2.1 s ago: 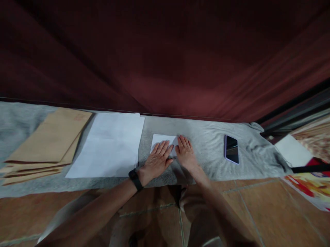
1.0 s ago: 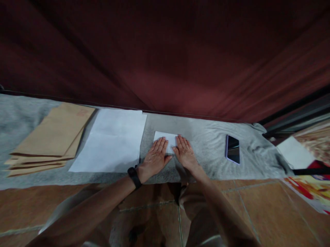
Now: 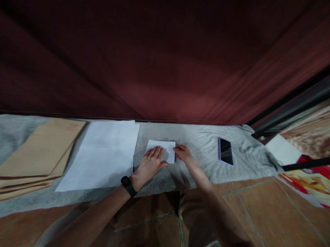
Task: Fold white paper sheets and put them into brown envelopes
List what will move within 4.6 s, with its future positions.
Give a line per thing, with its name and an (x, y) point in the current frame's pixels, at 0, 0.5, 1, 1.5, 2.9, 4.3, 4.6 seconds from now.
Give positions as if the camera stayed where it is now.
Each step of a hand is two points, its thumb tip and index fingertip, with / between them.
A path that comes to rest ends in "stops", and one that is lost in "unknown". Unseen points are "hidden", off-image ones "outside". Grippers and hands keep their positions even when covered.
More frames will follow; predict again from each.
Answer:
folded white paper sheet: (161, 151) (163, 140) (164, 149) (165, 154) stops
left hand: (165, 163)/(164, 151) (161, 143)/(163, 143) (154, 148)/(150, 141) (152, 156)/(153, 148) (166, 163)/(164, 149) (159, 162)/(158, 150) (158, 162)/(155, 150)
right hand: (174, 148)/(173, 152) (177, 141)/(175, 141) (174, 146)/(172, 145) (176, 147)/(173, 141) (165, 159)/(164, 149) (165, 158)/(167, 148) (173, 156)/(177, 147)

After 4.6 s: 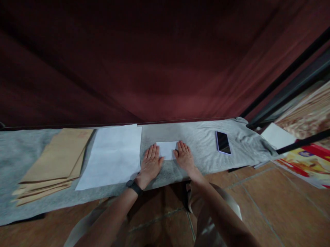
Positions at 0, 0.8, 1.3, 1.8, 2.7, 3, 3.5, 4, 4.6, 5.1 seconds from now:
folded white paper sheet: (168, 150) (166, 148) (166, 149) (164, 150) (164, 149) (160, 154) stops
brown envelope: (60, 154) (60, 154) (60, 154) (62, 153) (100, 133) (138, 135) (147, 138) (150, 132) (150, 150) (150, 151)
left hand: (162, 158)/(158, 147) (159, 158)/(158, 147) (158, 157)/(159, 150) (71, 156)/(38, 158) (122, 144)/(116, 143) (149, 146)/(144, 145) (150, 147)/(145, 147) (156, 149)/(155, 153) (159, 162)/(163, 142) (155, 160)/(160, 140)
right hand: (175, 152)/(178, 143) (169, 151)/(170, 142) (163, 155)/(162, 146) (163, 156)/(162, 147) (163, 148)/(162, 143) (163, 139)/(160, 139) (165, 146)/(162, 141) (169, 140)/(169, 139) (169, 146)/(167, 141) (166, 147)/(165, 142)

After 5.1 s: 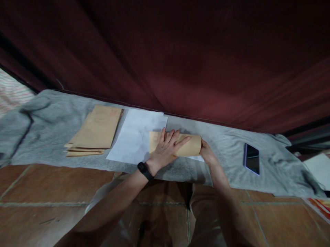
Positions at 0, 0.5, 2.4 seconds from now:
brown envelope: (175, 144) (175, 143) (181, 151)
left hand: (177, 153)/(189, 136) (177, 153)/(184, 133) (177, 161)/(189, 142)

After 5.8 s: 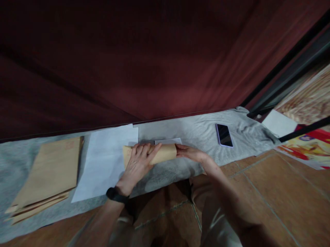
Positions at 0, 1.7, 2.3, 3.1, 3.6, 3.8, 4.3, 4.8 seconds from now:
folded white paper sheet: (168, 142) (180, 135) (176, 142) (174, 143) (171, 143) (171, 143) (171, 139) (174, 140)
brown envelope: (151, 154) (140, 152) (139, 150) (148, 150) (150, 151) (151, 150) (149, 148) (151, 147)
left hand: (151, 161)/(161, 145) (145, 161)/(140, 139) (145, 159)/(140, 137) (153, 162)/(149, 138) (155, 162)/(151, 138) (156, 162)/(151, 138) (155, 160)/(150, 138) (156, 159)/(153, 139)
right hand: (173, 150)/(170, 147) (188, 137)/(187, 136) (185, 141)/(184, 141) (174, 142)/(176, 147) (168, 148)/(167, 151) (167, 147)/(167, 151) (171, 145)/(173, 137) (169, 145)/(170, 147)

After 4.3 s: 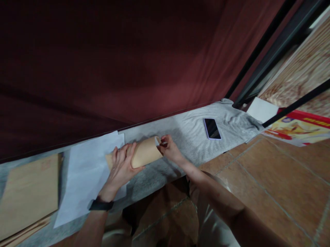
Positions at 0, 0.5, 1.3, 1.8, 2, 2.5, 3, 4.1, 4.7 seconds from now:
brown envelope: (135, 154) (136, 153) (135, 144) (143, 147) (145, 150) (148, 151) (148, 158) (149, 150) (150, 150)
left hand: (144, 165)/(134, 144) (144, 164)/(137, 144) (145, 151)/(144, 148) (148, 157)/(148, 152) (143, 155)/(142, 150) (139, 150)/(137, 149) (153, 147)/(152, 138) (153, 157)/(155, 148) (159, 158)/(158, 148)
right hand: (159, 147)/(159, 139) (156, 148)/(157, 150) (155, 152)/(155, 152) (159, 150)/(160, 150) (158, 154)/(159, 153) (159, 160)/(160, 160) (159, 165)/(159, 165) (158, 156)/(158, 156) (161, 155)/(159, 158)

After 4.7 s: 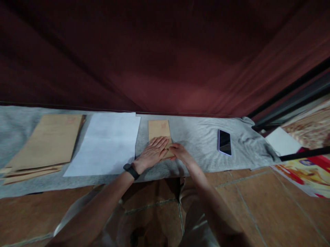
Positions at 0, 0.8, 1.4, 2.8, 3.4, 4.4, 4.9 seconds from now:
left hand: (167, 151)/(169, 141) (162, 162)/(168, 155) (159, 161)/(164, 160) (155, 159)/(159, 145) (149, 159)/(156, 145) (167, 176)/(164, 158) (164, 173)/(160, 156)
right hand: (169, 149)/(166, 151) (173, 151)/(173, 151) (169, 158)/(168, 157) (156, 166)/(157, 153) (168, 158)/(170, 146) (156, 156)/(155, 144) (161, 155)/(161, 144)

